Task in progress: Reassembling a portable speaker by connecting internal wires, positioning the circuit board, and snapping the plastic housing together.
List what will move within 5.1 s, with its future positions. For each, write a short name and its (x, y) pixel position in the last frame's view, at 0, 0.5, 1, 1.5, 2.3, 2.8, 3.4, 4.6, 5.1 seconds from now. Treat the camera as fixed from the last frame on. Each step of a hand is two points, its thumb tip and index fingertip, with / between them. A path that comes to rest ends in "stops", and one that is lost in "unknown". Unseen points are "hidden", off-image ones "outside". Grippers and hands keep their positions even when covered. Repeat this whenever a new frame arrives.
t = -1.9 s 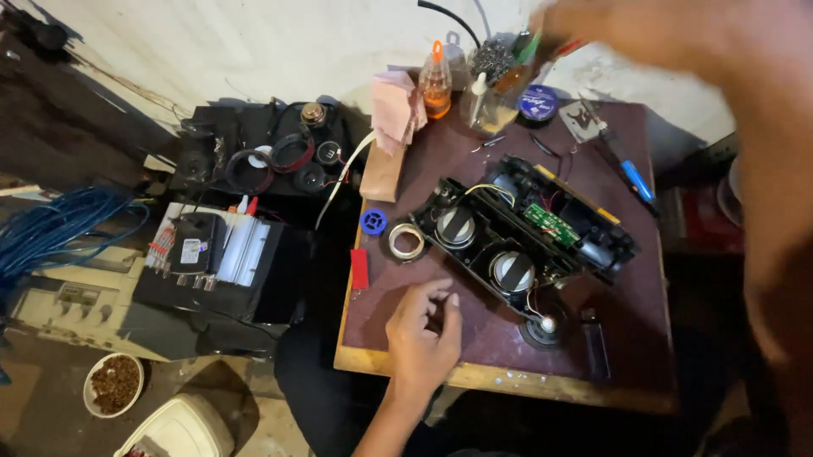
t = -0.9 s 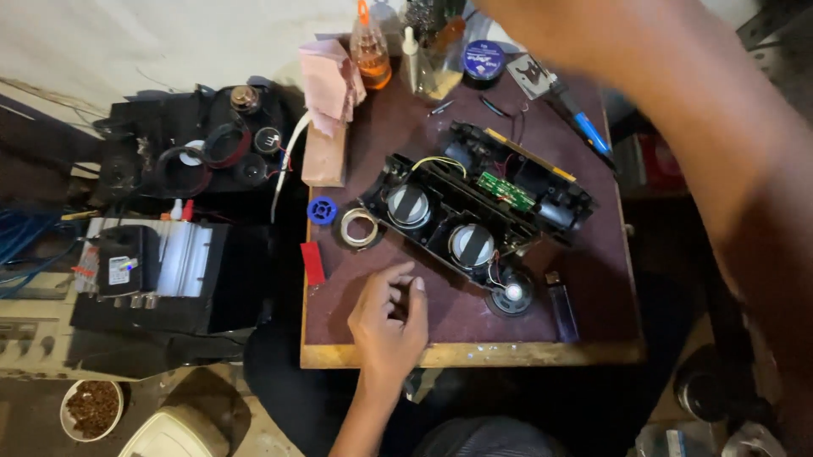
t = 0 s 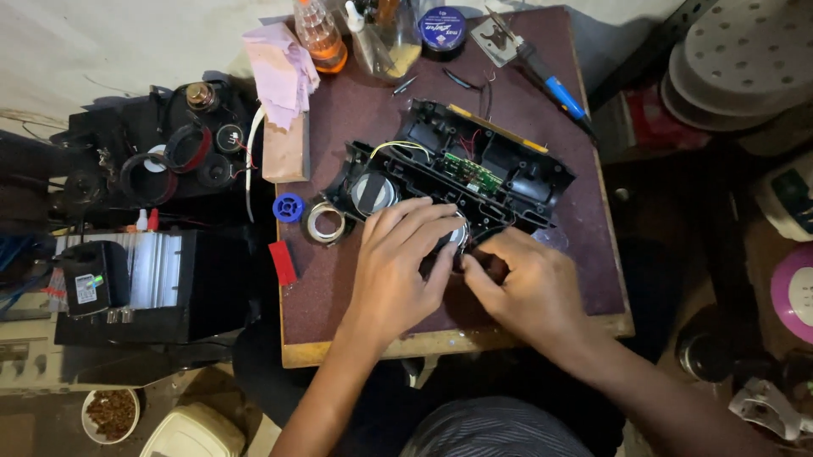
left hand: (453, 240)/(463, 222) (451, 241)/(459, 228) (451, 239)/(458, 230) (454, 254)/(470, 249) (461, 244)/(462, 246) (464, 230)/(463, 242) (477, 232)/(474, 238) (372, 284)/(376, 265) (378, 284)/(381, 266)
right hand: (463, 257)/(475, 261) (463, 271)/(470, 263) (480, 259)/(482, 259) (485, 260)/(486, 254) (483, 262)/(484, 258) (483, 260)/(484, 257) (486, 264)/(487, 260) (476, 305)/(500, 255) (494, 290)/(504, 271)

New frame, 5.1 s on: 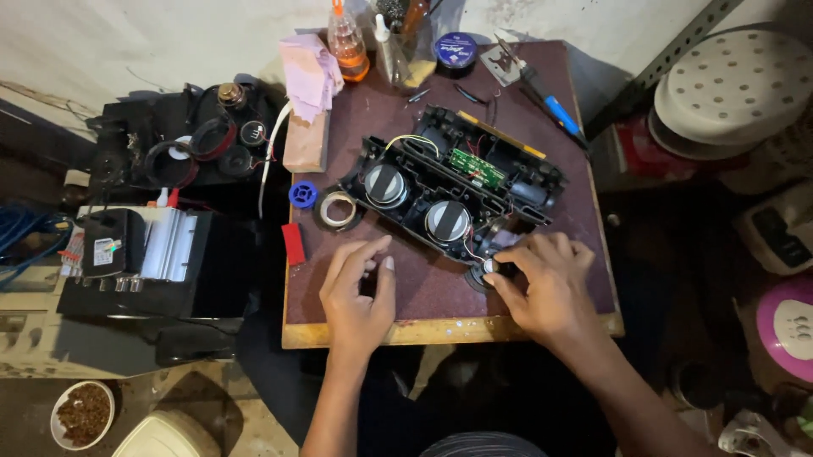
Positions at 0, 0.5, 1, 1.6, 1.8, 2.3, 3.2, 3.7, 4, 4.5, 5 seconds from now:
left hand: (385, 257)/(389, 238) (385, 261)/(388, 239) (388, 264)/(395, 244) (386, 260)/(384, 243) (395, 248)/(381, 237) (406, 225)/(362, 216) (409, 228)/(366, 214) (411, 224)/(365, 213) (411, 224)/(366, 211) (416, 219)/(379, 216) (436, 213)/(385, 211)
right hand: (491, 282)/(501, 263) (493, 276)/(503, 259) (515, 222)/(522, 196) (504, 235)/(534, 200) (538, 174)/(556, 152) (386, 161)/(375, 146) (425, 151)/(439, 160) (426, 152)/(426, 150) (418, 150)/(415, 147) (477, 114)/(477, 107) (511, 142)/(508, 134)

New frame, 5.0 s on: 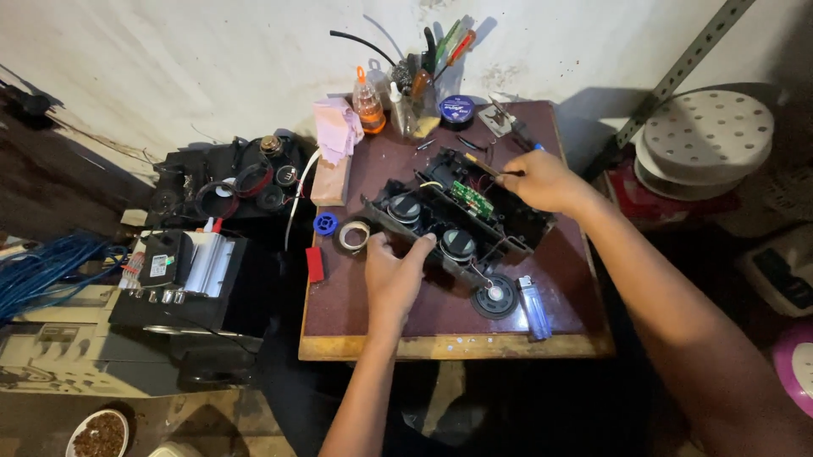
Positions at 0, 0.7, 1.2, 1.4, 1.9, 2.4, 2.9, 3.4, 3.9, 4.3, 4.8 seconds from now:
black speaker housing half with two silver drivers: (427, 232) (433, 232) (432, 232) (431, 231) (424, 226) (421, 229) (418, 195) (418, 191) (414, 200) (408, 207) (405, 204)
black speaker housing half with green circuit board: (489, 199) (487, 202) (487, 210) (485, 210) (474, 201) (469, 194) (474, 173) (483, 174) (481, 192) (465, 206) (454, 197)
left hand: (435, 232)/(394, 235) (446, 222)/(394, 227) (448, 217)/(387, 226) (455, 216)/(400, 217) (444, 201)/(400, 210) (437, 198)/(392, 205) (438, 156)/(390, 160) (427, 166)/(409, 149) (419, 176)/(414, 172) (426, 164)/(419, 178) (421, 161)/(412, 176)
right hand: (502, 179)/(501, 174) (488, 199)/(501, 182) (486, 197)/(492, 203) (489, 194)/(489, 198) (480, 184)/(494, 167) (480, 186)/(491, 165) (485, 173)/(491, 152) (485, 179)/(493, 151) (479, 179)/(494, 161) (463, 193)/(475, 187) (462, 151)/(460, 136)

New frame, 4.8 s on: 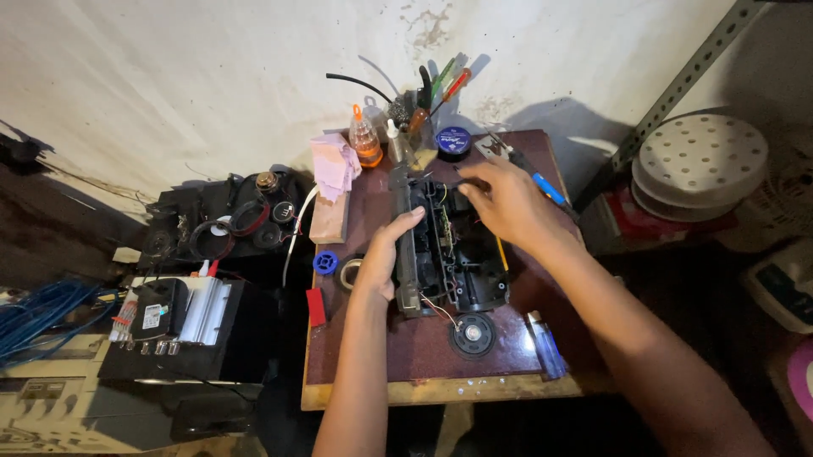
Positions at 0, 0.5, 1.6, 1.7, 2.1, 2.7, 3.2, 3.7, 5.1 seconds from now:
black speaker housing half with green circuit board: (473, 250) (473, 250) (473, 250) (473, 250) (473, 250) (473, 250) (479, 244) (473, 230) (491, 230)
left hand: (425, 202)/(414, 213) (427, 202)/(422, 210) (423, 200)/(416, 204) (425, 200)/(423, 205) (430, 202)/(430, 208) (422, 200)/(426, 206) (423, 204)/(427, 215) (410, 197)/(419, 205) (405, 203)/(419, 205)
right hand: (465, 188)/(462, 173) (439, 199)/(434, 192) (461, 284)/(458, 280) (457, 279)/(456, 275) (455, 274)/(453, 268) (458, 273)/(449, 255) (489, 227)/(494, 227) (468, 190)/(474, 200) (508, 201)/(478, 225)

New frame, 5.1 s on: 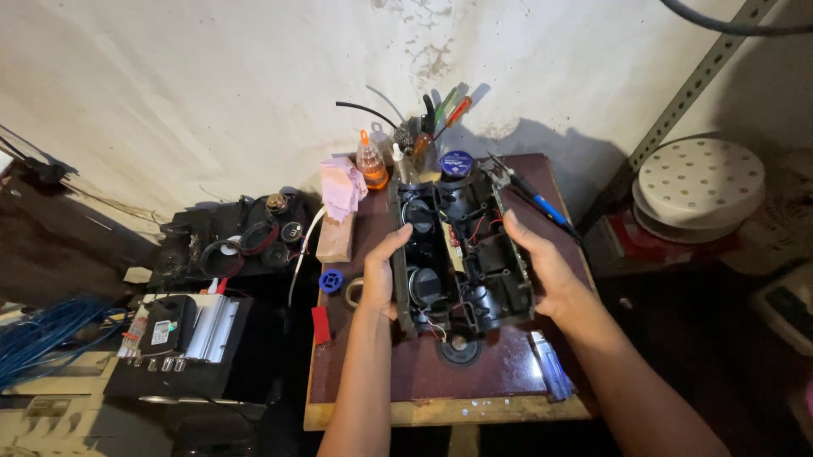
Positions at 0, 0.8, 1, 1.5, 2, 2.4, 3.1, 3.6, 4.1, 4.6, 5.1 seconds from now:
left hand: (407, 226)/(422, 228) (414, 231)/(420, 232) (417, 231)/(420, 231) (425, 236)/(423, 240) (434, 237)/(430, 240) (424, 235)/(422, 236) (425, 228)/(429, 229) (409, 227)/(422, 229) (386, 232)/(396, 229) (396, 228)/(413, 226) (393, 230)/(409, 228)
right hand: (507, 224)/(478, 248) (485, 231)/(477, 236) (482, 229)/(475, 236) (500, 220)/(488, 219) (484, 219)/(487, 229) (480, 232)/(489, 241) (471, 240)/(480, 245) (473, 228)/(483, 235) (486, 232)/(485, 244) (480, 235)/(482, 241) (480, 238)/(485, 241)

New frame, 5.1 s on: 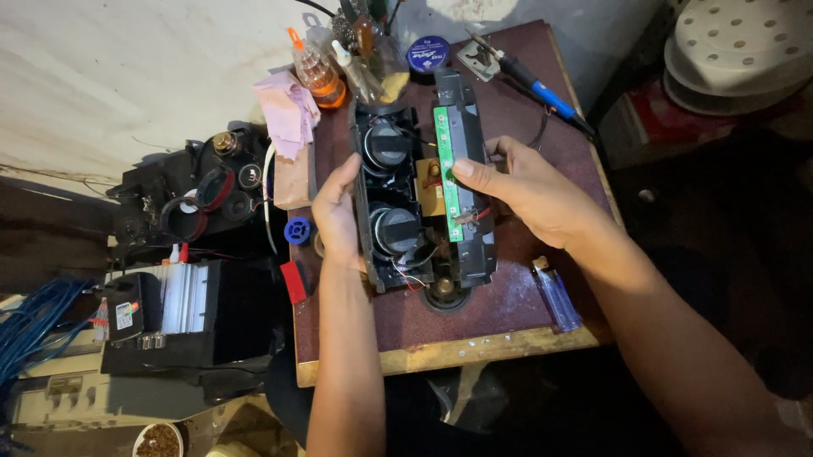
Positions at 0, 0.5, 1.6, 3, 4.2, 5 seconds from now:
black speaker housing half with two silver drivers: (384, 193) (392, 196) (389, 200) (389, 209) (360, 223) (370, 215)
black speaker housing half with green circuit board: (461, 182) (456, 185) (454, 180) (447, 188) (397, 201) (399, 185)
left hand: (349, 160)/(371, 152) (368, 158)/(391, 156) (391, 152)/(374, 153) (385, 152)/(366, 177) (436, 187)/(374, 156) (390, 170)/(389, 167)
right hand: (453, 160)/(465, 158) (442, 174)/(463, 159) (438, 172)/(459, 155) (425, 171)/(451, 167) (418, 178)/(430, 158) (452, 250)/(445, 205)

